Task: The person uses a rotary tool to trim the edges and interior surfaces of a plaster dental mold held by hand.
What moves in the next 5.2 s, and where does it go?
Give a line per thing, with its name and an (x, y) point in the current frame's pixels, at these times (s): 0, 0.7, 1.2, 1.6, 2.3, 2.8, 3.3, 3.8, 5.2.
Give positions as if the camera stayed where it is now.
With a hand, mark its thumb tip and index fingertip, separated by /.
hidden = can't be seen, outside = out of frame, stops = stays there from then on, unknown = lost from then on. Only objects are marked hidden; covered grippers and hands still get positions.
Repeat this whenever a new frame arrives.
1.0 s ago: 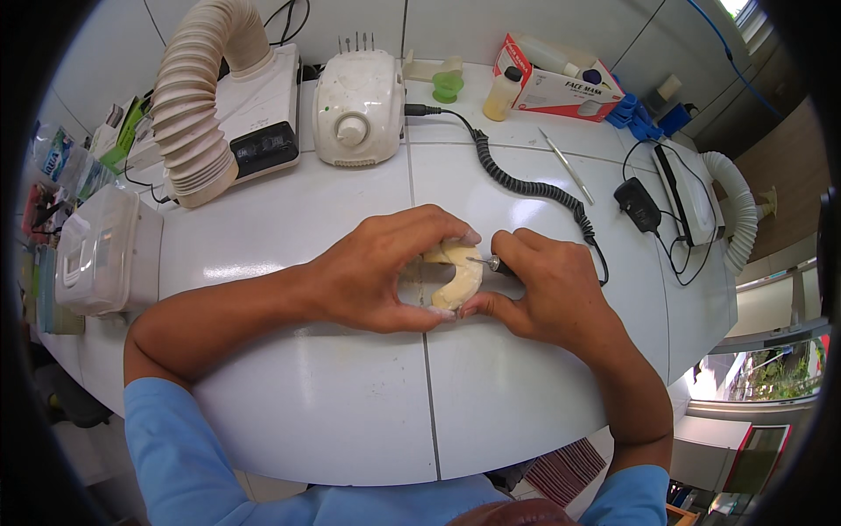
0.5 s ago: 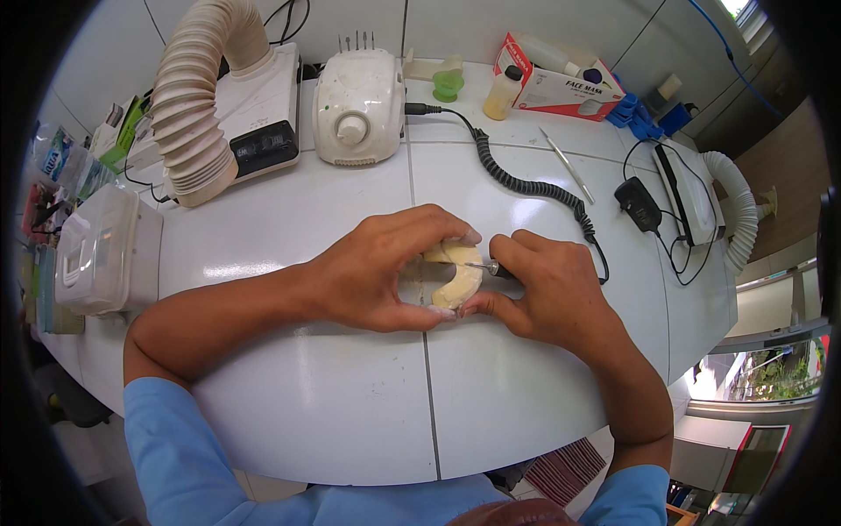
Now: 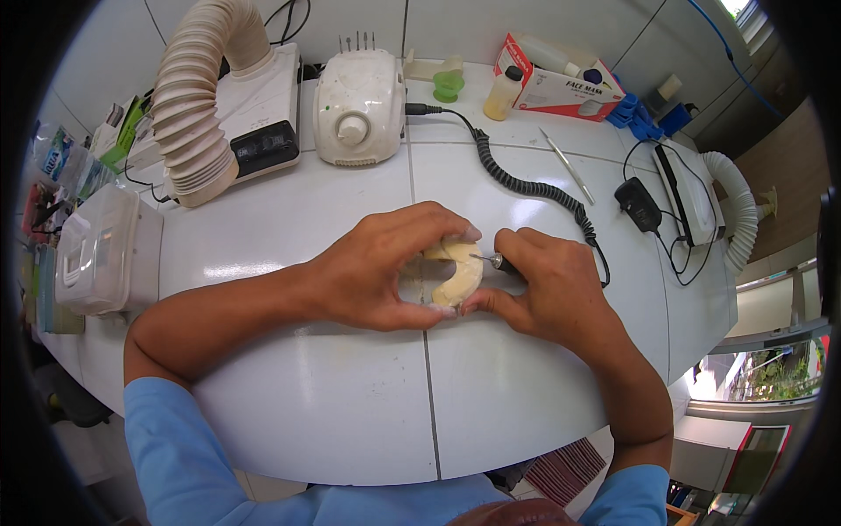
cream plaster dental mold: (459, 272) (441, 237) (428, 261) (448, 248) (449, 257) (446, 260) (443, 266) stops
rotary tool handpiece with coiled cord: (507, 264) (526, 236) (518, 236) (520, 210) (523, 246) (518, 263) (497, 283) stops
left hand: (440, 314)/(473, 238) (426, 278)/(450, 192) (411, 288)/(473, 212) (434, 287)/(479, 199) (443, 303)/(470, 220) (442, 301)/(466, 216) (440, 311)/(454, 231) stops
right hand: (465, 308)/(506, 263) (496, 232)/(527, 247) (488, 236)/(522, 250) (500, 201)/(518, 232) (507, 253)/(526, 250) (506, 272)/(530, 267) (483, 301)/(514, 291) stops

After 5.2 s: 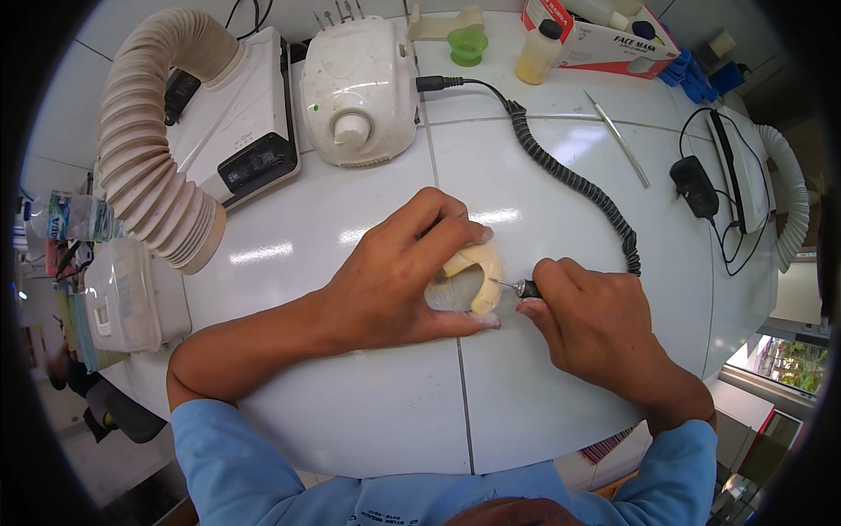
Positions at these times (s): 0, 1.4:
left hand: (480, 323)/(485, 238) (488, 315)/(504, 214)

